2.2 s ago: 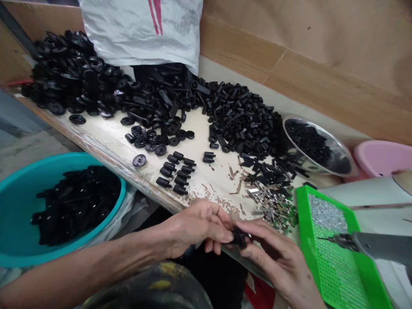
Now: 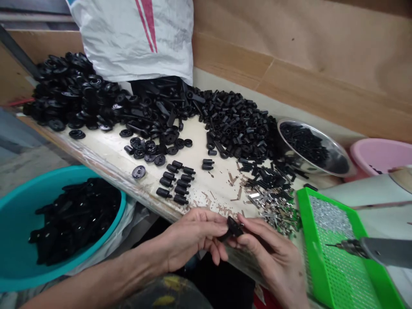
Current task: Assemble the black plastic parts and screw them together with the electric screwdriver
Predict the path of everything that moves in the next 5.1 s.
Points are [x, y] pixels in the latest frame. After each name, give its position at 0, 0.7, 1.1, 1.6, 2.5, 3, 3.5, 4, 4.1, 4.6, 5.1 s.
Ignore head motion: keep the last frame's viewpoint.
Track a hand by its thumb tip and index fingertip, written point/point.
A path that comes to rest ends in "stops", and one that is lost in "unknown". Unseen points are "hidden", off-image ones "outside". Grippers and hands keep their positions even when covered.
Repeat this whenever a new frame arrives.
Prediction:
black plastic disc with metal contacts: [236, 227] [233, 229] [235, 227] [236, 231] [239, 244] [242, 247] [251, 257] [260, 244] [259, 249] [247, 229] [242, 267]
black plastic cylinder with pin: [226, 233] [220, 239] [222, 239] [223, 239] [227, 247] [232, 252] [240, 253] [250, 244] [247, 252] [239, 234] [223, 282]
left hand: [232, 229]/[236, 239] [226, 230]/[230, 240] [231, 233]/[230, 240] [231, 235]/[232, 239] [233, 242]/[228, 236] [236, 247]/[233, 240] [244, 262]/[244, 259] [255, 240]/[253, 255] [254, 244]/[254, 259] [246, 231]/[247, 246] [229, 269]/[231, 283]
right hand: [242, 234]/[238, 218] [238, 237]/[233, 222] [241, 234]/[233, 214] [240, 240]/[232, 218] [240, 254]/[234, 233] [249, 259]/[240, 239] [256, 267]/[247, 247] [260, 258]/[258, 237] [259, 261]/[255, 239] [253, 240]/[244, 212] [245, 272]/[233, 246]

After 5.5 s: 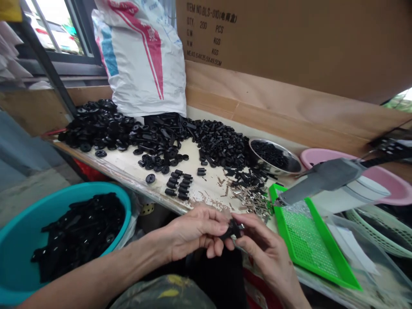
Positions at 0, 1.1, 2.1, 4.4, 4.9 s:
black plastic disc with metal contacts: [235, 229] [236, 213] [230, 198] hidden hidden
black plastic cylinder with pin: [226, 234] [226, 212] [223, 196] hidden hidden
left hand: [231, 226]/[231, 232] [229, 203]/[233, 220] [227, 197]/[230, 199] [182, 121]/[179, 116] [202, 136]/[200, 134]
right hand: [238, 235]/[234, 218] [239, 223]/[235, 205] [232, 206]/[229, 192] unknown

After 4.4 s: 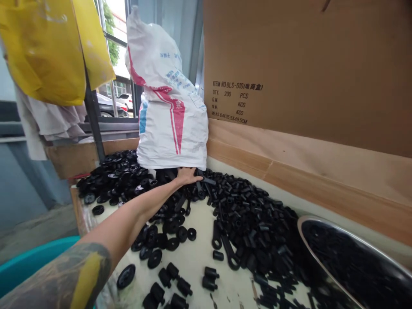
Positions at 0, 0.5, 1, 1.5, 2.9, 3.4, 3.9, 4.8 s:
black plastic handle with ring end: hidden hidden [235, 262] outside hidden outside outside outside
left hand: [199, 177]/[197, 171] [220, 204]/[219, 198] [255, 255]/[259, 251] unknown

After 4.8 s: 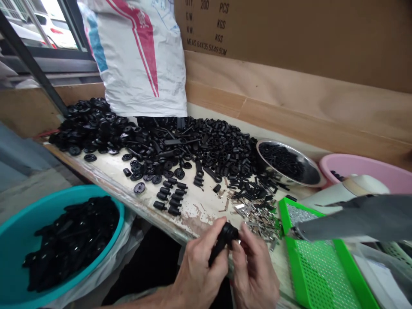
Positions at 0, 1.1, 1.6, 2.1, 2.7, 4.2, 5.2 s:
black plastic disc with metal contacts: [234, 235] [229, 243] [245, 247] [290, 274] [295, 279] stops
black plastic handle with ring end: [219, 244] [216, 255] [229, 259] [278, 280] [283, 274] [284, 274] [284, 277]
gray electric screwdriver: [357, 221] [357, 221] [357, 221] outside outside outside outside
left hand: [221, 249]/[224, 220] [226, 259]/[231, 230] [240, 239]/[240, 248] [293, 266]/[287, 276] [300, 272]/[294, 279] stops
right hand: [237, 246]/[241, 228] [236, 253]/[239, 235] [398, 283]/outside [408, 278]/[394, 275] [402, 273]/[402, 266] [384, 263]/[380, 249] outside/[411, 265]

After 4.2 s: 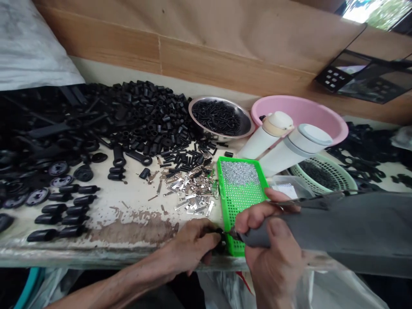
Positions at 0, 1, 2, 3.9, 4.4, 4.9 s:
black plastic handle with ring end: [210, 242] [211, 244] [211, 248] [118, 284] hidden hidden
gray electric screwdriver: hidden [367, 208] [356, 213] hidden hidden [130, 226]
left hand: [221, 235]/[222, 241] [223, 234]/[222, 240] [226, 233]/[223, 242] outside/[145, 278] outside outside
right hand: [268, 215]/[268, 197] [296, 198]/[297, 192] [288, 202]/[291, 192] unknown

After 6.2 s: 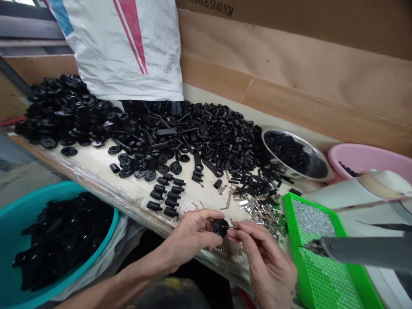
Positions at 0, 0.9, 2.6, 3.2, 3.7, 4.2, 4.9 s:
shiny black plastic disc: [220, 227] [222, 239] hidden [236, 233] [234, 234] [250, 224] [233, 227]
black plastic cylinder with pin: [170, 212] [170, 212] hidden [184, 220] [221, 229] [219, 226] [217, 234]
small metal contact strip: [230, 227] [226, 240] hidden hidden hidden hidden hidden
left hand: [222, 242]/[227, 219] [227, 251]/[230, 232] [175, 210]/[177, 215] [173, 222]/[186, 221] [224, 237]/[223, 227] [223, 228]/[229, 229] [218, 227]/[226, 231]
right hand: [242, 236]/[238, 230] [230, 241]/[226, 239] unknown

